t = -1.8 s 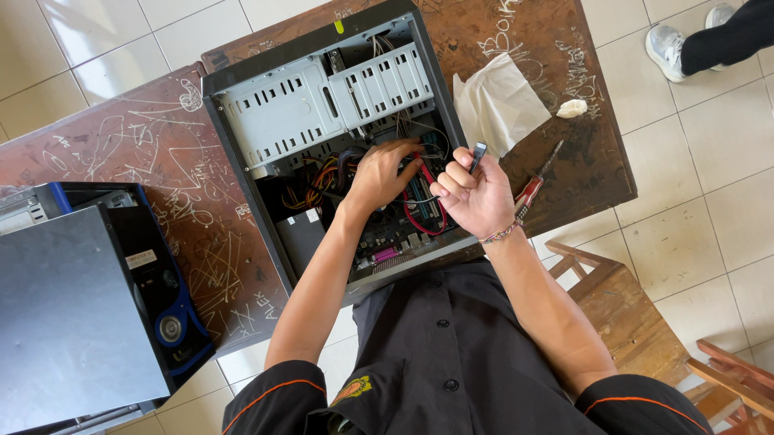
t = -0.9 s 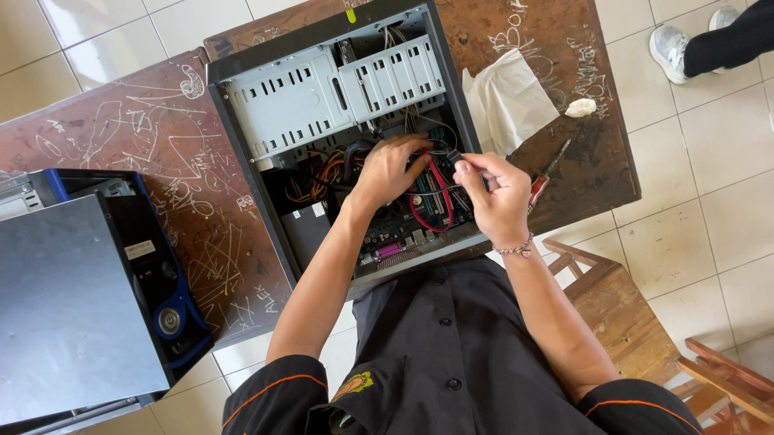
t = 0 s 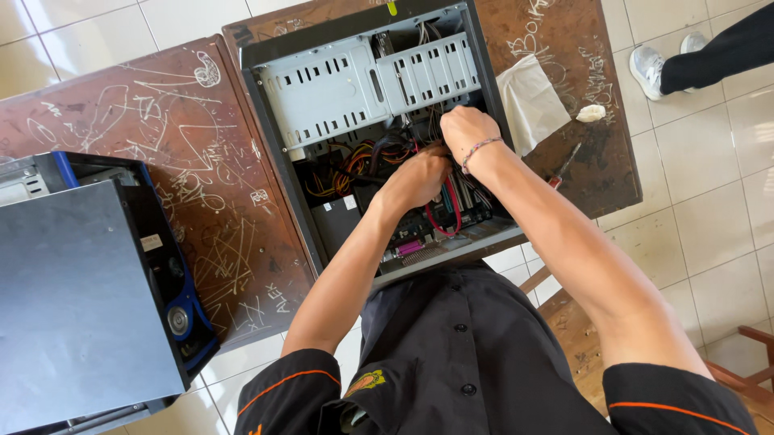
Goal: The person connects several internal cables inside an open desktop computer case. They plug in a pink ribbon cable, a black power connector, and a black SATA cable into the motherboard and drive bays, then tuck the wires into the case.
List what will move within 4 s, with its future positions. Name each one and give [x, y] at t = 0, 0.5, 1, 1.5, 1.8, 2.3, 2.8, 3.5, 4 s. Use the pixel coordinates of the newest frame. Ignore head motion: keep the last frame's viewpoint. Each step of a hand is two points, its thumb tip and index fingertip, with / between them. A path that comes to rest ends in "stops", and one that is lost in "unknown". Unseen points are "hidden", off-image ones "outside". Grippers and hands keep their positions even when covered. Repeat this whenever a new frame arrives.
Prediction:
left hand: [449, 172]/[449, 174] [449, 171]/[451, 169] [433, 172]/[446, 167] [436, 173]/[441, 172] [441, 172]/[447, 165] [452, 174]/[454, 163] [451, 171]/[454, 161] [448, 161]/[456, 158] [450, 159]/[456, 155]
right hand: [458, 134]/[458, 144] [454, 114]/[456, 122] [446, 106]/[447, 109] [438, 99]/[439, 104] [444, 107]/[448, 116] [460, 118]/[467, 126] [466, 113]/[469, 118] stops

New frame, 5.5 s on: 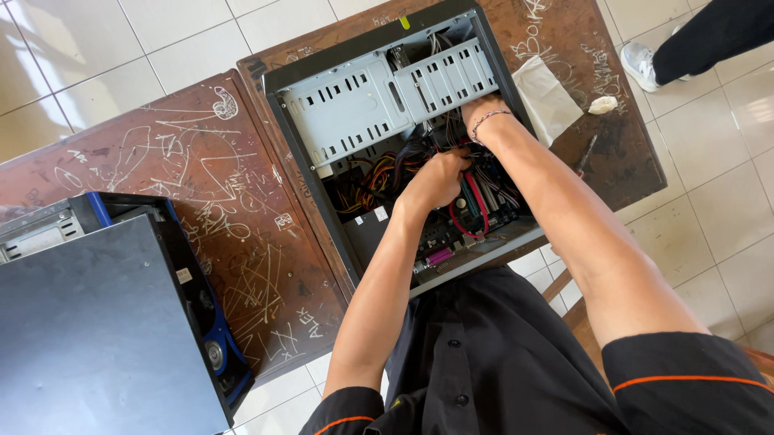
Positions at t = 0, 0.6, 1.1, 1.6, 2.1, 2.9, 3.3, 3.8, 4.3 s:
left hand: [462, 171]/[471, 163] [459, 170]/[470, 161] [457, 172]/[468, 163] [459, 171]/[470, 164] [461, 171]/[472, 162] [461, 171]/[472, 162] [465, 169]/[471, 159] [459, 145]/[462, 148] [452, 160]/[453, 146]
right hand: [464, 108]/[468, 108] [462, 103]/[469, 105] [462, 99]/[466, 110] [465, 106]/[469, 112] [467, 115]/[468, 125] [467, 118]/[471, 124] [475, 125]/[473, 134] [474, 144]/[471, 143] [482, 145]/[474, 146]

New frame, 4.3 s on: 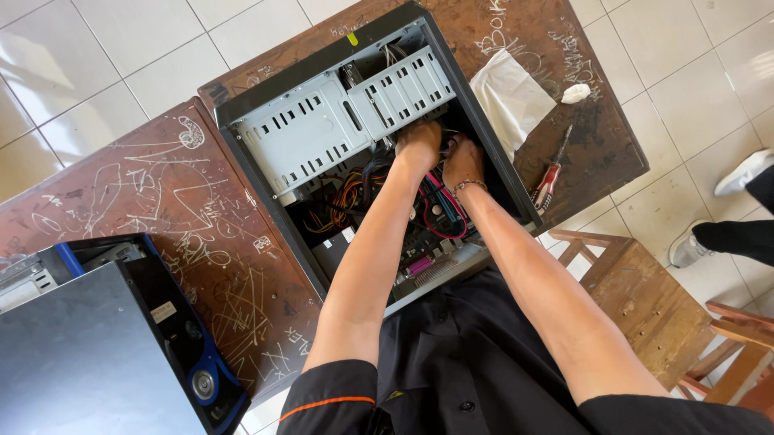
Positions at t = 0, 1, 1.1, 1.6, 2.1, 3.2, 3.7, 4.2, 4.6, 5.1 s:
pink flat cable: [447, 199] [447, 199] [447, 199] [447, 199] [447, 199] [447, 199] [447, 199] [432, 167] [421, 181] [407, 177]
black cable: hidden hidden hidden hidden hidden hidden [451, 166] [452, 151] [446, 162] [432, 159]
left hand: [425, 161]/[425, 145] [425, 154]/[426, 148] [424, 153]/[426, 146] [427, 150]/[427, 146] [430, 146]/[429, 145] [431, 147]/[431, 145] [428, 146]/[427, 144] [492, 189]/[487, 189] [468, 218]/[467, 216] [441, 203]/[450, 181]
right hand: [453, 142]/[446, 144] [451, 136]/[450, 139] [450, 135]/[449, 141] [451, 138]/[451, 143] [450, 143]/[452, 147] [445, 150]/[450, 137] [533, 187]/[509, 175] [526, 163]/[519, 157] stops

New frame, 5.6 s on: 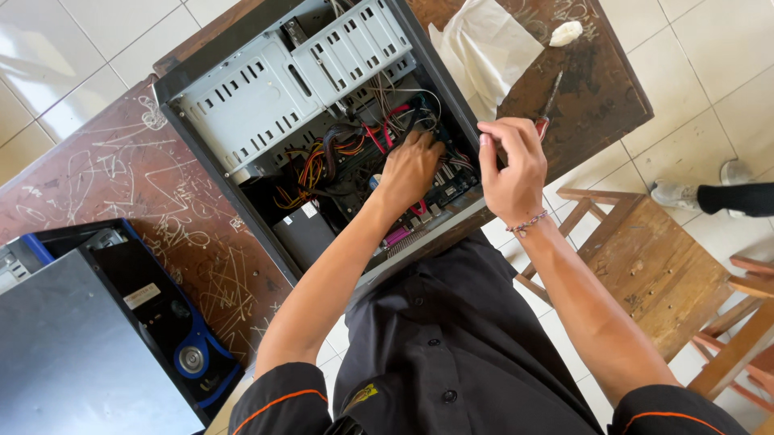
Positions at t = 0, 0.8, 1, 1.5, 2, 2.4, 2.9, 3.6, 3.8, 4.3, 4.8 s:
pink flat cable: [389, 140] [390, 132] [403, 151] [402, 144] [397, 141] [392, 142] [388, 124] [390, 126] [390, 125] [391, 125] [396, 129]
black cable: [410, 124] [378, 169] [388, 162] [423, 156] stops
left hand: [434, 164]/[437, 155] [422, 174]/[425, 157] [446, 195]/[447, 178] [431, 175]/[431, 170] [440, 164]/[435, 156] [437, 167]/[431, 157] [451, 167]/[437, 147] [452, 169]/[428, 147] [455, 168]/[429, 146] [452, 167]/[430, 144] [447, 167]/[436, 159]
right hand: [487, 133]/[481, 124] [442, 164]/[392, 123] [432, 159]/[391, 126] [432, 142]/[433, 135] [439, 147]/[432, 136] [441, 155]/[396, 120] [446, 154]/[414, 144] [456, 158]/[405, 154] [455, 153]/[402, 152] [454, 157]/[408, 152] [452, 161]/[437, 142]

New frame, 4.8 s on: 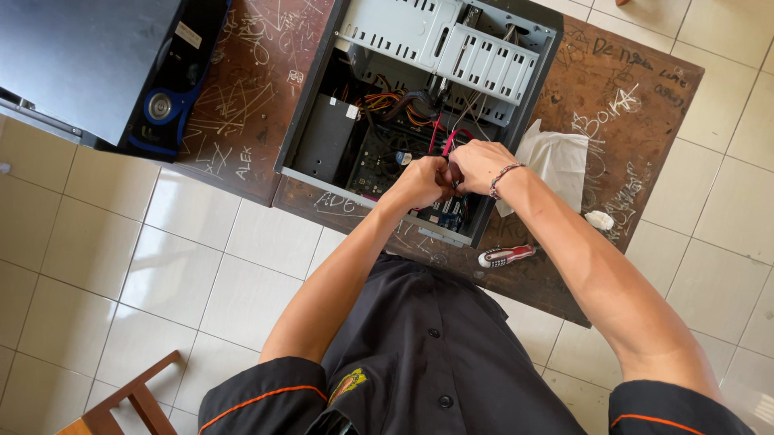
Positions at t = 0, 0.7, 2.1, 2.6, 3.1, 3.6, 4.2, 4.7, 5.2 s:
black cable: [449, 174] [454, 176] [451, 150] [456, 148] [454, 151] [440, 159] [470, 149] [470, 159] [471, 167]
left hand: [449, 196]/[449, 184] [454, 202]/[454, 184] [440, 197]/[437, 197] [442, 206]/[441, 206] [444, 192]/[439, 198] [443, 200]/[442, 191] [438, 192]/[440, 188] [426, 184]/[431, 181] [426, 188]/[435, 182]
right hand: [456, 195]/[462, 174] [460, 192]/[463, 188] [472, 134]/[469, 140] [476, 126]/[468, 129] [466, 134]/[462, 139] [457, 190]/[455, 172] [451, 185]/[460, 155] [458, 196]/[464, 190] [459, 193]/[462, 189]

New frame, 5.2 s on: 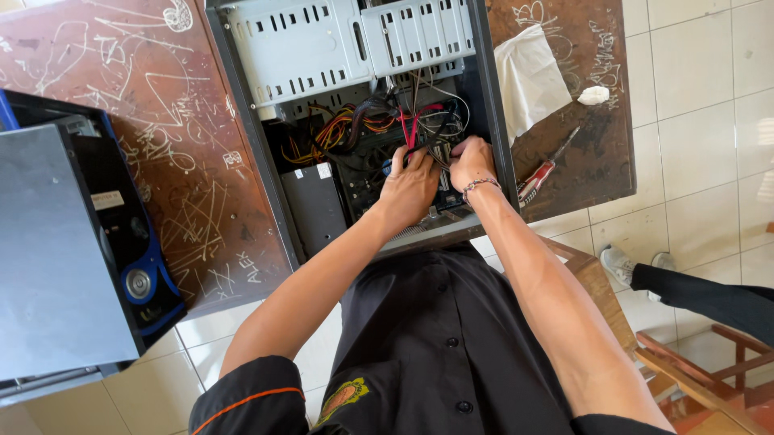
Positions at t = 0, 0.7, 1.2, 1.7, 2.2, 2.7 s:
left hand: [429, 183]/[433, 171] [430, 196]/[427, 187] stops
right hand: [455, 161]/[455, 156] [465, 150]/[465, 143] [472, 145]/[467, 148] [471, 143]/[466, 148] stops

